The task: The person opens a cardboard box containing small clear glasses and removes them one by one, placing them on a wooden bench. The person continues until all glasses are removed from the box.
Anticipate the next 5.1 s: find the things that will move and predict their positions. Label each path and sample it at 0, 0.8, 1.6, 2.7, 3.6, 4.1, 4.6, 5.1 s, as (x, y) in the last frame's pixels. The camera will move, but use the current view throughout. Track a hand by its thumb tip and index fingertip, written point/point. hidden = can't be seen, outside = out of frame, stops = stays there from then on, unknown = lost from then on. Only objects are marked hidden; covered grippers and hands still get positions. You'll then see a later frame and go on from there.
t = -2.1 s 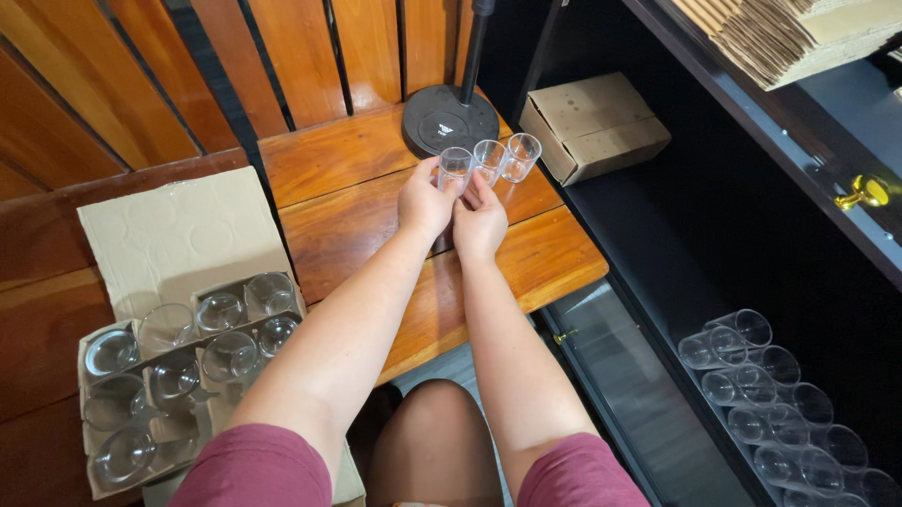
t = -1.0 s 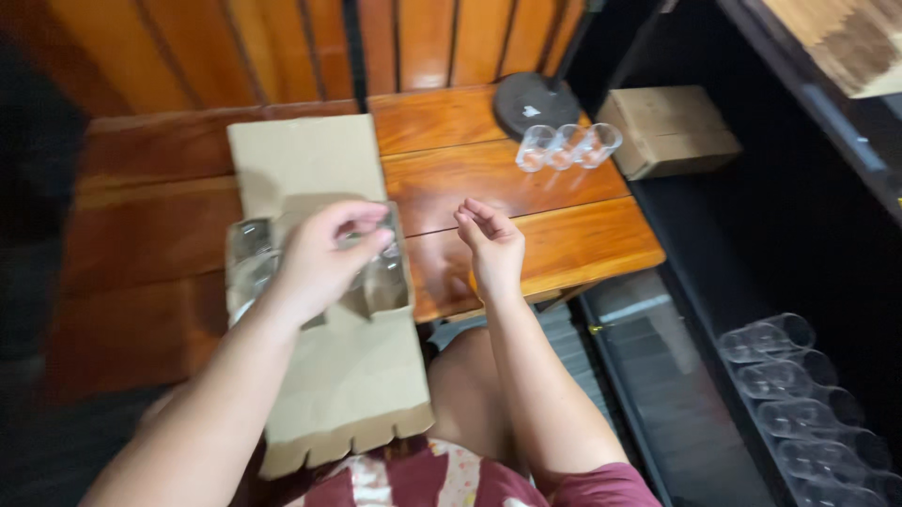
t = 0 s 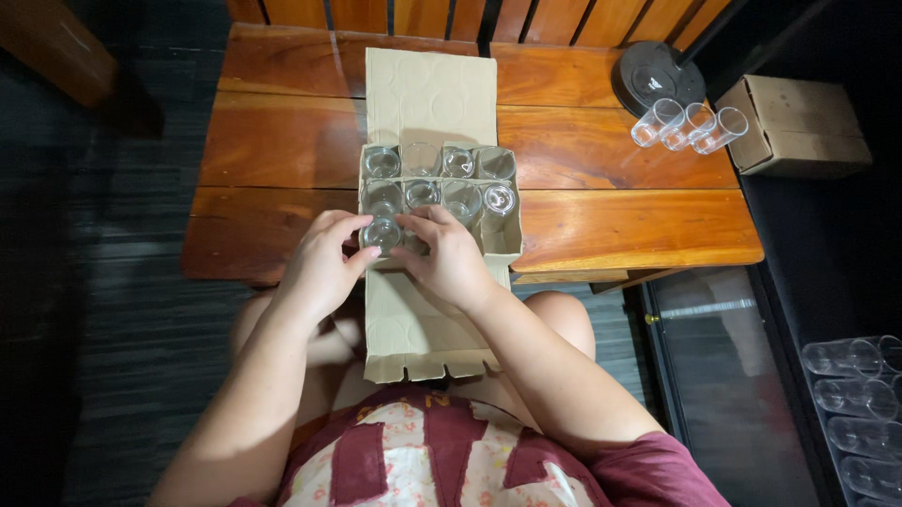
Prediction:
small clear glass: (381, 235) (382, 236) (381, 235) (383, 236) (393, 221) (429, 206) (493, 209) (543, 208)
left hand: (372, 251)/(368, 220) (374, 251)/(369, 219) (374, 251)/(368, 219) (373, 253)/(367, 220) (380, 230)/(375, 196) (437, 218)/(416, 173) (483, 212)/(481, 203) (562, 227)/(532, 183)
right hand: (392, 253)/(400, 220) (393, 253)/(397, 219) (397, 253)/(399, 220) (389, 258)/(397, 223) (389, 243)/(403, 202) (433, 237)/(454, 171) (490, 238)/(532, 195) (536, 226)/(577, 201)

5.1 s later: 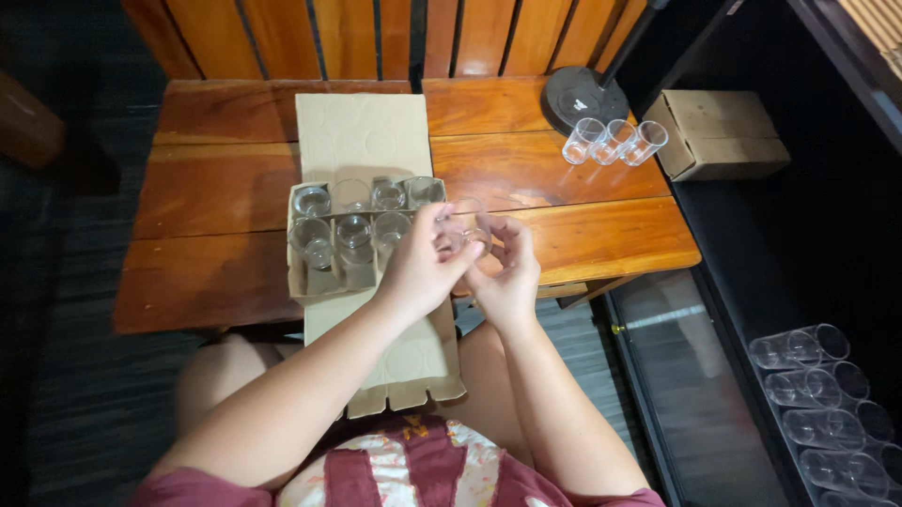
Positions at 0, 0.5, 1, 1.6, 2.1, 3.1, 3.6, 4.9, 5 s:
small clear glass: (462, 232) (534, 192) (549, 156) (551, 139) stops
left hand: (481, 250)/(451, 210) (543, 212)/(529, 179) (561, 175)/(541, 147) (563, 155)/(540, 131) (565, 152)/(543, 128) (426, 169)/(421, 155) (419, 233)/(418, 208) stops
right hand: (459, 251)/(494, 223) (522, 211)/(552, 191) (548, 173)/(567, 163) (556, 152)/(563, 154) (556, 153)/(561, 153) (514, 184)/(520, 179) (427, 240)/(442, 211) stops

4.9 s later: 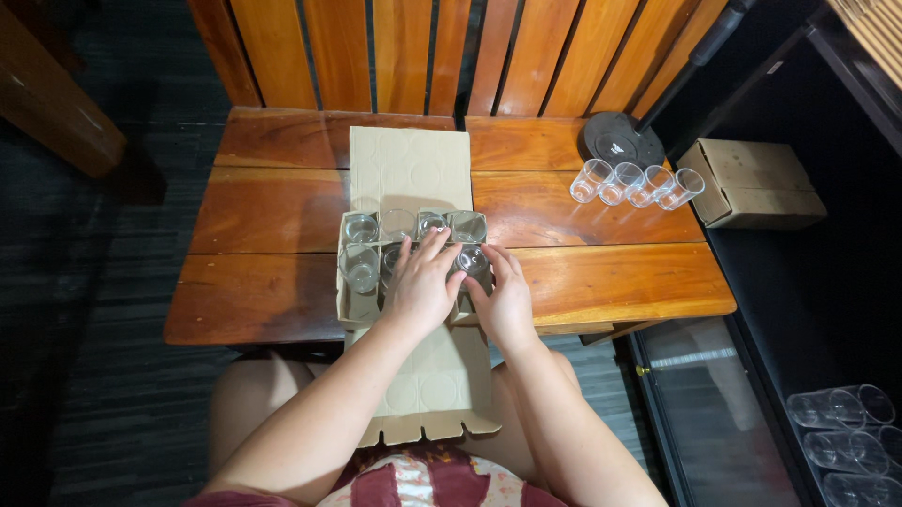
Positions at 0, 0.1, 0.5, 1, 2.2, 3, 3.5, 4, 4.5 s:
small clear glass: (472, 261) (472, 260) (471, 260) (471, 262) (472, 260) (547, 245) (626, 250) (668, 243) (684, 226)
left hand: (464, 272)/(460, 248) (464, 272)/(461, 249) (463, 273)/(460, 248) (463, 273)/(459, 248) (461, 267)/(460, 248) (535, 249)/(530, 257) (627, 261)/(604, 263) (665, 262)/(647, 244) (671, 242)/(664, 221)
right hand: (467, 281)/(486, 246) (467, 281)/(486, 247) (468, 282)/(485, 247) (468, 282)/(486, 247) (465, 281)/(484, 250) (537, 259)/(577, 238) (600, 270)/(646, 247) (651, 260)/(682, 248) (663, 240)/(694, 229)

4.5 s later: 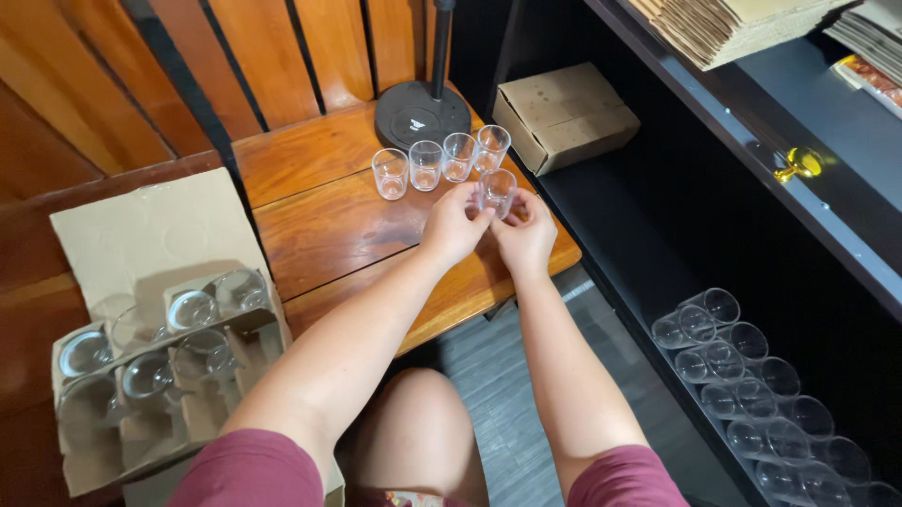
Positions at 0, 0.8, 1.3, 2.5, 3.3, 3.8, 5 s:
small clear glass: (495, 193) (509, 175) stops
left hand: (493, 212)/(481, 190) (513, 203)/(493, 173) (496, 230)/(480, 199) (190, 376)/(175, 343) (195, 367)/(181, 335) (195, 372)/(180, 336) (197, 376)/(176, 338)
right hand: (484, 213)/(510, 190) (493, 190)/(518, 172) (519, 210)/(537, 193) (223, 378)/(209, 332) (224, 372)/(225, 322) stops

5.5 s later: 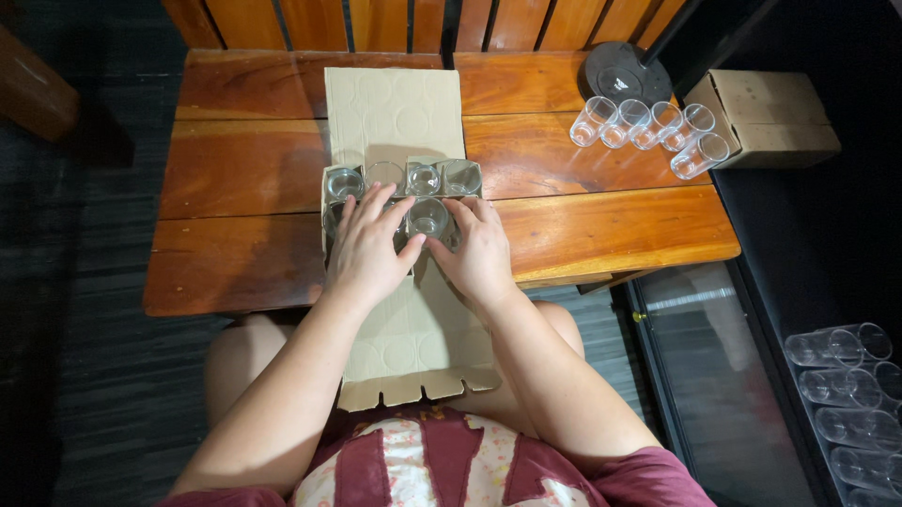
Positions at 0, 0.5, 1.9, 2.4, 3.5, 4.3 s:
small clear glass: (427, 218) (427, 218) (427, 219) (441, 201) (606, 196) (665, 160)
left hand: (421, 236)/(411, 200) (421, 237)/(411, 200) (419, 237)/(412, 203) (441, 225)/(428, 177) (600, 220)/(589, 172) (660, 180)/(650, 152)
right hand: (429, 243)/(445, 202) (428, 243)/(444, 202) (428, 244)/(444, 206) (428, 230)/(453, 185) (580, 215)/(631, 183) (650, 177)/(680, 166)

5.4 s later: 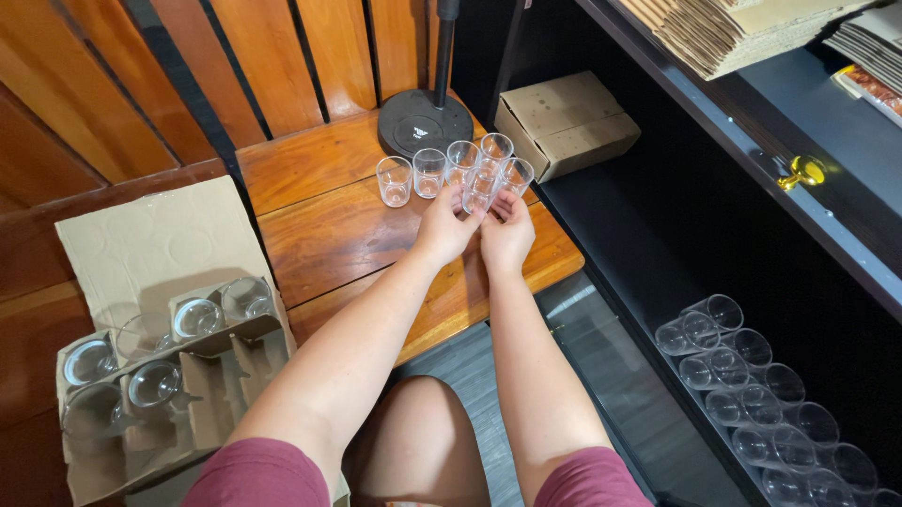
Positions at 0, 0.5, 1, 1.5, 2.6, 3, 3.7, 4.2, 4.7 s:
left hand: (482, 212)/(462, 191) (386, 311)/(385, 282) (131, 382)/(112, 362) (126, 393)/(122, 369) (148, 392)/(137, 364) (145, 391)/(138, 363) (131, 392)/(138, 363) stops
right hand: (474, 208)/(499, 192) (487, 235)/(498, 223) (292, 315)/(291, 302) (170, 399)/(160, 363) (176, 399)/(170, 351) (171, 401)/(168, 351) (171, 401)/(168, 353) (172, 400)/(170, 352) (176, 401)/(176, 351)

